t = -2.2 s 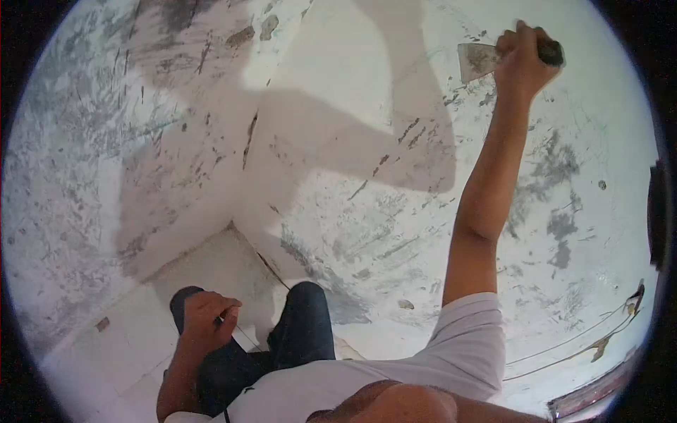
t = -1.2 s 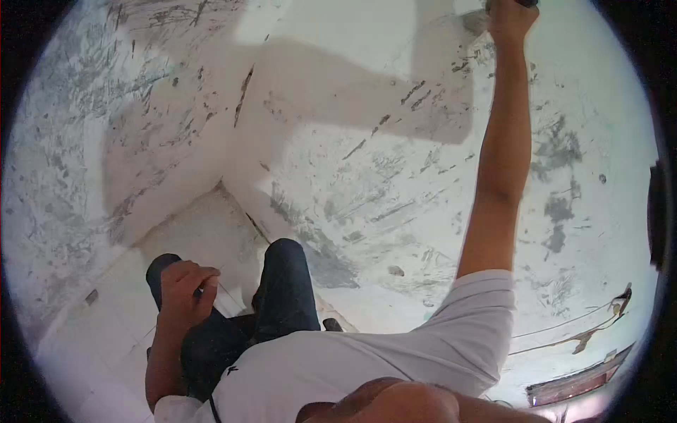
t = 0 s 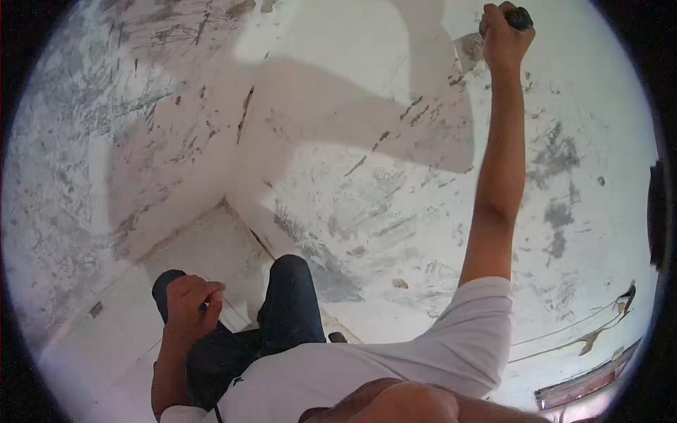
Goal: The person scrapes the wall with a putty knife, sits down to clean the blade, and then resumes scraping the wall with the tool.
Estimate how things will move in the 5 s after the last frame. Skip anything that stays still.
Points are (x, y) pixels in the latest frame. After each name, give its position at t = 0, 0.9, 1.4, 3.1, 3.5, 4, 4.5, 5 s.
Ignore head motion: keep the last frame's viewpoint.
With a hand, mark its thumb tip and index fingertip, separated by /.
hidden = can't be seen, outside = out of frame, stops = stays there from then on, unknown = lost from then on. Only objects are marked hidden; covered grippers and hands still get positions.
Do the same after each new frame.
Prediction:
putty knife with dark handle: (484, 38) (478, 35) (480, 31) (463, 30) (483, 34) (483, 48) (466, 50) (485, 45)
right hand: (517, 17)/(525, 30) (500, 7)/(506, 20) (486, 1)/(493, 14) (472, 2)/(477, 13) (477, 2)/(484, 15) (496, 23)/(502, 38) (483, 21)/(487, 33) (492, 20)/(498, 38)

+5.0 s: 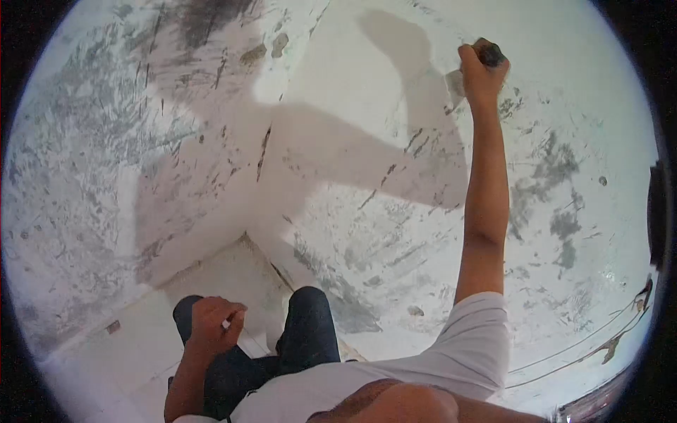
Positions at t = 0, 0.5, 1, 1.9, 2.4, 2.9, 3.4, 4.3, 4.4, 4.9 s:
putty knife with dark handle: (467, 72) (479, 66) (266, 235) (249, 342) (263, 335) (278, 326) (295, 315) (507, 102) (513, 108) (490, 105)
left hand: (239, 312)/(241, 310) (239, 313)/(241, 311) (251, 340)/(251, 337) outside outside outside (270, 409)/outside (226, 298)/(231, 287) (227, 296)/(232, 285) (233, 295)/(238, 289)
right hand: (470, 46)/(478, 62) (469, 34)/(476, 50) (259, 239)/(267, 238) (249, 348)/(253, 345) (263, 346)/(263, 344) (284, 340)/(285, 340) (300, 305)/(297, 310) (569, 111)/(535, 97) (558, 104)/(526, 96) (536, 101)/(508, 104)

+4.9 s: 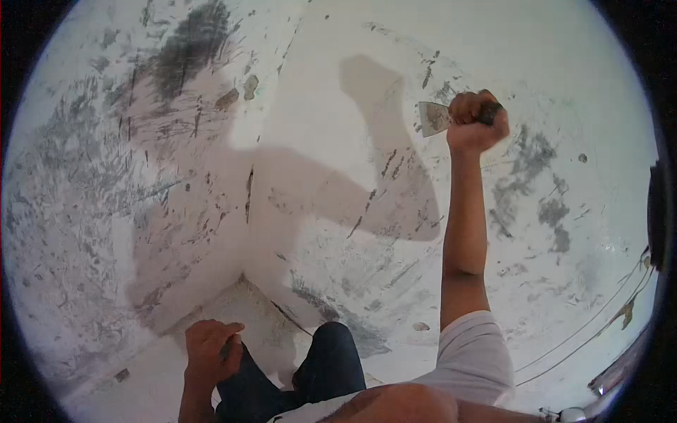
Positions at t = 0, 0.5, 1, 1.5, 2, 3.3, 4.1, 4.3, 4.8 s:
putty knife with dark handle: (454, 115) (450, 107) (438, 107) (433, 103) (434, 92) (414, 75) (412, 53) (409, 54) (408, 65)
left hand: (235, 335)/(239, 328) (239, 336)/(246, 329) (244, 331)/(250, 326) (243, 328)/(248, 323) (247, 332)/(251, 327) (250, 336)/(255, 331) (248, 333)/(253, 327) (243, 328)/(248, 324) (239, 331)/(244, 326)
right hand: (497, 101)/(472, 110) (490, 84)/(466, 95) (479, 89)/(462, 100) (473, 85)/(453, 92) (481, 65)/(459, 80) (429, 30)/(426, 52) (412, 5)/(414, 32) outside/(418, 29) (415, 13)/(421, 40)

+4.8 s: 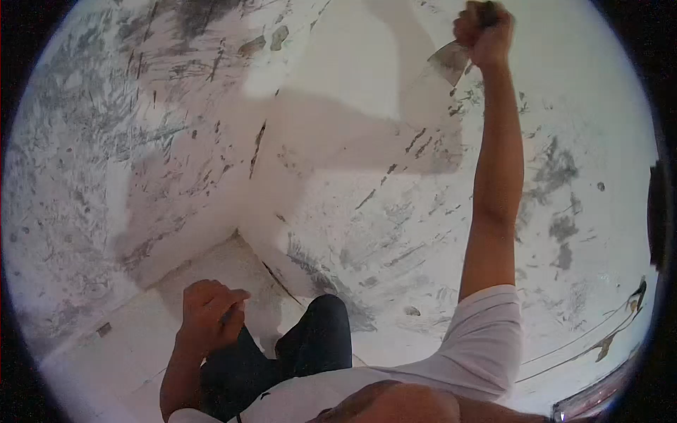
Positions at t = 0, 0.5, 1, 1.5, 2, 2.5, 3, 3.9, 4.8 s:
putty knife with dark handle: (462, 48) (471, 47) (464, 55) (467, 58) (449, 77) (336, 170) (267, 352) (243, 343) (355, 230)
left hand: (237, 300)/(244, 295) (243, 298)/(250, 294) (241, 301)/(248, 297) (243, 299)/(250, 295) (249, 311)/(257, 308) (258, 317)/(267, 313) (267, 356)/(275, 353) outside/(288, 416) (234, 377)/(245, 370)
right hand: (482, 1)/(481, 28) outside/(474, 24) (483, 5)/(477, 31) (495, 7)/(489, 30) (466, 25)/(465, 44) (326, 164)/(337, 161) (259, 346)/(263, 346) (248, 350)/(253, 348) (385, 218)/(363, 225)

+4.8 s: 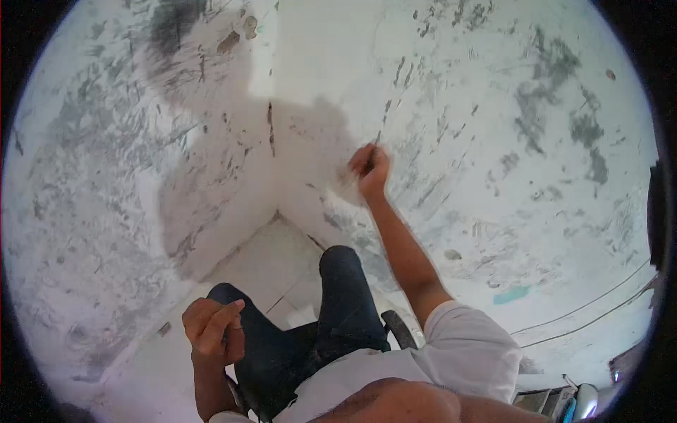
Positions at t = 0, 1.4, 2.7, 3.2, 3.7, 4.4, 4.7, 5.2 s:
putty knife with dark handle: (358, 169) (422, 9) outside outside outside outside outside outside
left hand: (231, 312)/(238, 303) (264, 256)/(269, 253) (264, 260)/(269, 253) (263, 259)/(269, 252) (265, 261)/(270, 254) (262, 253)/(267, 246) stops
right hand: (383, 150)/(365, 163) outside outside outside outside outside outside outside

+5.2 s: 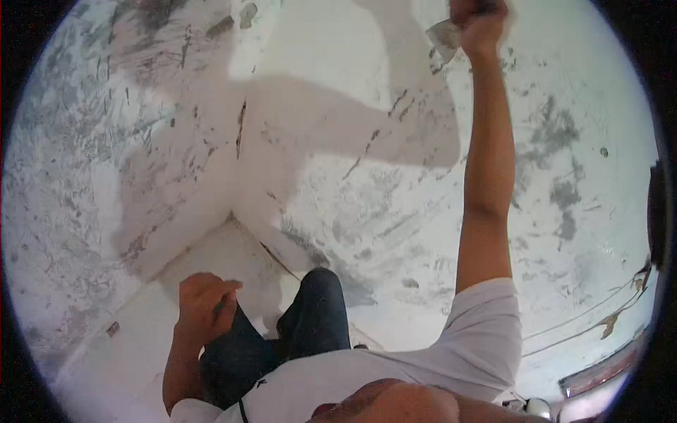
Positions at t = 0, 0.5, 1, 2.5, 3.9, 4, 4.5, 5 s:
putty knife with dark handle: (458, 27) (446, 33) (441, 25) (293, 168) (263, 316) (262, 317) (379, 220) (463, 116)
left hand: (231, 292)/(239, 287) (234, 299)/(240, 294) (234, 299)/(241, 295) (240, 293)/(248, 289) outside outside (189, 347)/(192, 342) (219, 276)/(224, 273)
right hand: outside/(485, 10) outside outside (281, 171)/(290, 173) (257, 314)/(261, 312) (259, 307)/(261, 310) (413, 214)/(396, 220) (515, 157)/(484, 137)

